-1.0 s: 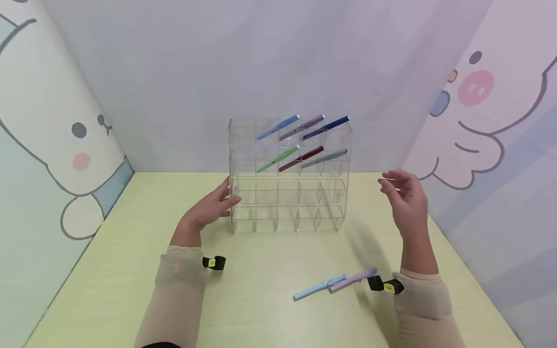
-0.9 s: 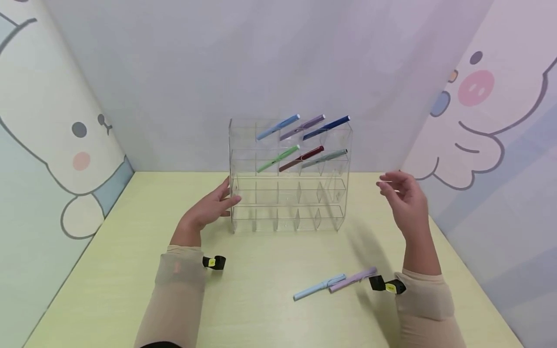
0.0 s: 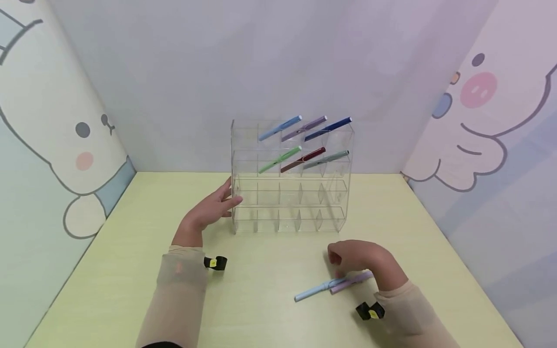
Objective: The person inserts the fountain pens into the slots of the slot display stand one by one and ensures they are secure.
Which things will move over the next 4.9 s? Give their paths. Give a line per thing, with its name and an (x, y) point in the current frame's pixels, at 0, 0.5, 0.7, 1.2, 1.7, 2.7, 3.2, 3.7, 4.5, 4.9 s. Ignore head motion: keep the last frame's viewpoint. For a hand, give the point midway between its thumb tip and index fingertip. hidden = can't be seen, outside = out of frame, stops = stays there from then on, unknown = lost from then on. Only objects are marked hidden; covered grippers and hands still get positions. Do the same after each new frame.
light blue fountain pen: (320, 288) (321, 285) (321, 287) (322, 278) (315, 252) (317, 192) (312, 173) (300, 176) (280, 190) (279, 189)
lilac fountain pen: (353, 281) (356, 285) (355, 288) (353, 302) stops
right hand: (338, 276) (338, 277) (337, 281) (344, 280) (330, 252) (335, 180) (331, 161) (314, 166) (296, 181) (294, 182)

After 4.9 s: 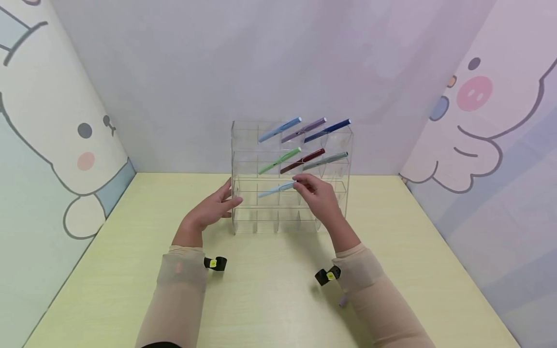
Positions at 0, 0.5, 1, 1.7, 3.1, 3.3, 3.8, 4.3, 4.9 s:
lilac fountain pen: (344, 302) (344, 302) (344, 302) (357, 286) (347, 246) (349, 231) (342, 203) (333, 187) (316, 188)
right hand: (293, 183) (302, 180) (338, 199) (366, 277) (354, 229) (355, 211) (355, 182) (349, 168) (335, 173)

